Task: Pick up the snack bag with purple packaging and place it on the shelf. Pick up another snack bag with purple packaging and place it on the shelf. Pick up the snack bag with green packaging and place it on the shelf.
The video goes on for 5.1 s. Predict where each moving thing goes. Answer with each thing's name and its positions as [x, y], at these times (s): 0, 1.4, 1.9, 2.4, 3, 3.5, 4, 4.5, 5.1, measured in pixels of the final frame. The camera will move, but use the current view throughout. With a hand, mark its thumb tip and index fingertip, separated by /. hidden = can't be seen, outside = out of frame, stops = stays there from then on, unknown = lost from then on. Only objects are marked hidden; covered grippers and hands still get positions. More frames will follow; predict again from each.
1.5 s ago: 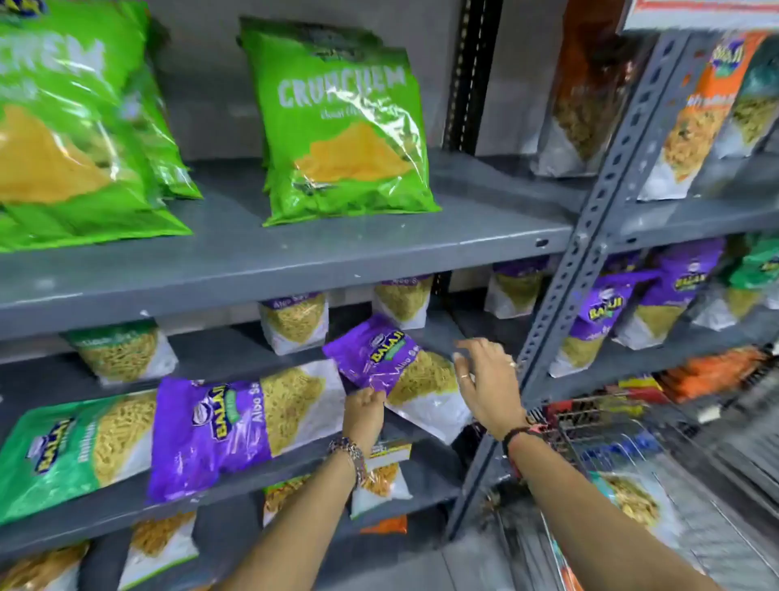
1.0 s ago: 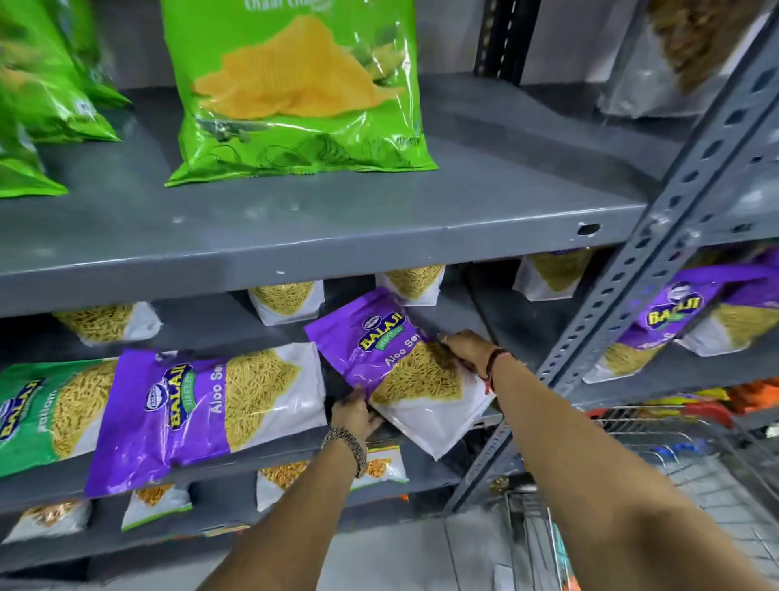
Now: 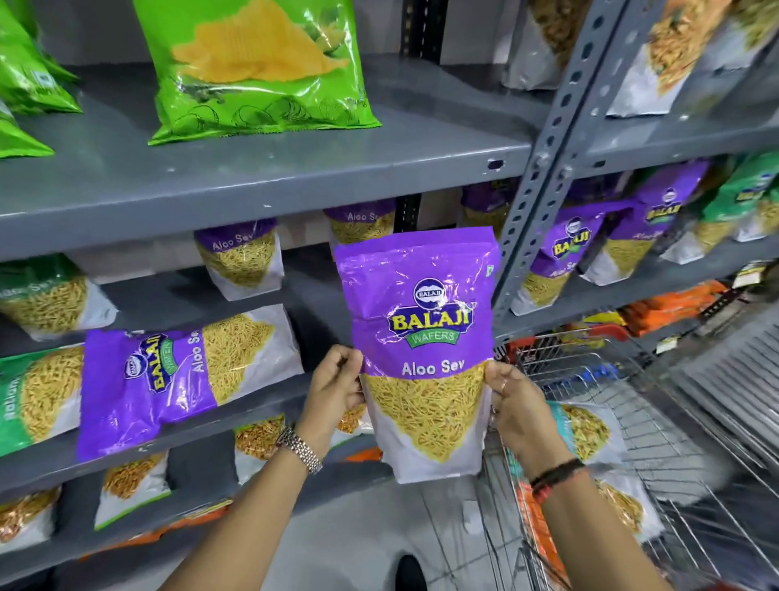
purple Balaji Aloo Sev bag: [424, 353] [392, 269] [407, 267] stops
purple Balaji Aloo Sev bag: [189, 375] [189, 375] [191, 365] [178, 390] [221, 395] [237, 369] [235, 299] stops
left hand: [363, 354]/[363, 368] [281, 336]/[286, 332] [171, 409]/[179, 414] [120, 416]/[116, 423] [128, 378]/[119, 394] [152, 359]/[155, 367] [161, 289]/[164, 294] [94, 434]/[120, 430] outside/[11, 453]
right hand: [482, 372]/[484, 372] [388, 332]/[381, 332] [209, 323]/[221, 326] [237, 362]/[245, 364] [312, 404]/[305, 405] [314, 376]/[307, 374] [293, 299]/[291, 296] [245, 374]/[237, 380] [64, 335]/[86, 324]

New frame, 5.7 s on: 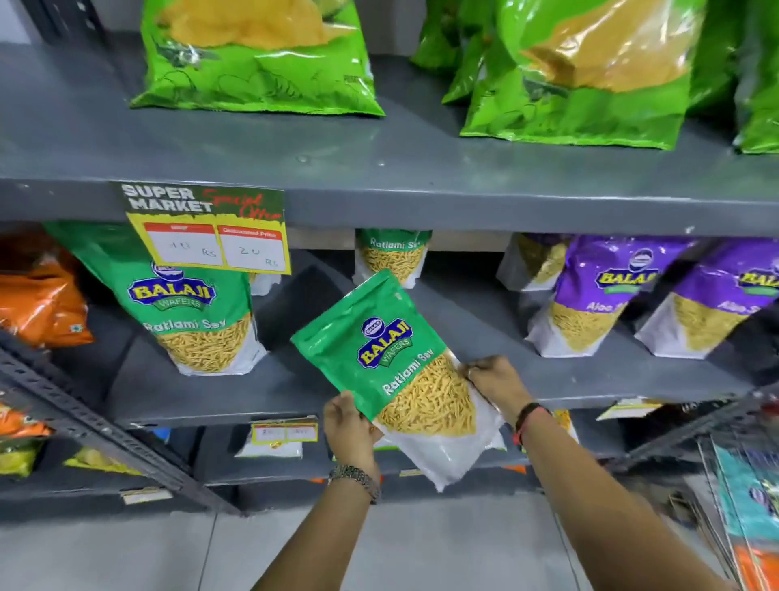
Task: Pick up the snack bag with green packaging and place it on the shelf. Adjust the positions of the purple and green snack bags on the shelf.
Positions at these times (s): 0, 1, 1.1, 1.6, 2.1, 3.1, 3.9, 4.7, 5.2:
green Balaji Ratlami Sev bag: [402, 378] [505, 361] [497, 338] [455, 302] [446, 299] [400, 298] stops
left hand: [348, 391]/[357, 396] [447, 326]/[456, 333] [441, 306]/[449, 315] [408, 280]/[419, 283] [394, 322]/[402, 322] [493, 348]/[512, 353] [568, 323]/[562, 320] [687, 319]/[656, 319] [695, 314]/[673, 322]
right hand: [457, 371]/[462, 383] [554, 406]/[544, 412] [542, 377]/[534, 384] [505, 318]/[494, 314] [477, 332]/[476, 347] [618, 352]/[631, 347] [615, 343]/[596, 326] [751, 317]/[705, 322] outside/[702, 332]

